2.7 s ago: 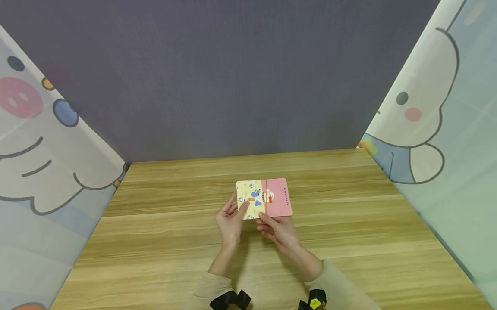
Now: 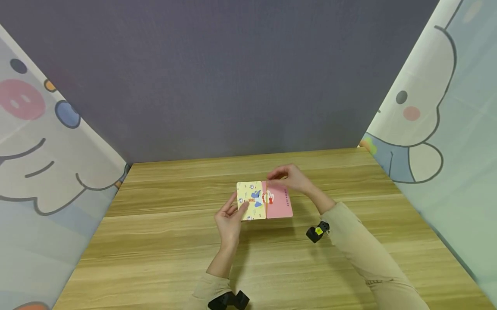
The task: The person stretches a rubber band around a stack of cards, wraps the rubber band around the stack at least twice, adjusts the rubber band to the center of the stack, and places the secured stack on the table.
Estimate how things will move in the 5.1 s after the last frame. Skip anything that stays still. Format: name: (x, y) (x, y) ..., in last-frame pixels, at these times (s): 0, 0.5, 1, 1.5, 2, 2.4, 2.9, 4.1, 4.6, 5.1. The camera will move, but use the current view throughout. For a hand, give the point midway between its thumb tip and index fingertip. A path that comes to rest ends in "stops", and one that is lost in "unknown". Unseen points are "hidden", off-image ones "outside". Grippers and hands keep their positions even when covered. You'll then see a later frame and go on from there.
stack of yellow and pink cartoon cards: (265, 200) (263, 200) (266, 201) (268, 202) (266, 202) (264, 201) (262, 199) (259, 198) (257, 195) (258, 193)
orange rubber band: (266, 200) (264, 200) (266, 201) (267, 202) (265, 202) (263, 201) (261, 199) (258, 198) (257, 195) (257, 193)
right hand: (268, 183) (266, 185) (266, 185) (265, 187) (269, 182) (279, 178) (289, 188) (278, 197) (276, 195) (275, 191)

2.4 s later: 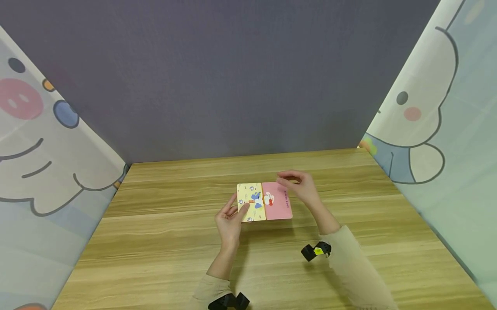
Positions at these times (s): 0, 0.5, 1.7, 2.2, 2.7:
stack of yellow and pink cartoon cards: (264, 201) (262, 200) (259, 199) (257, 196) (258, 193)
orange rubber band: (263, 201) (261, 200) (258, 199) (257, 196) (257, 193)
right hand: (279, 179) (289, 188) (278, 198) (276, 196) (274, 192)

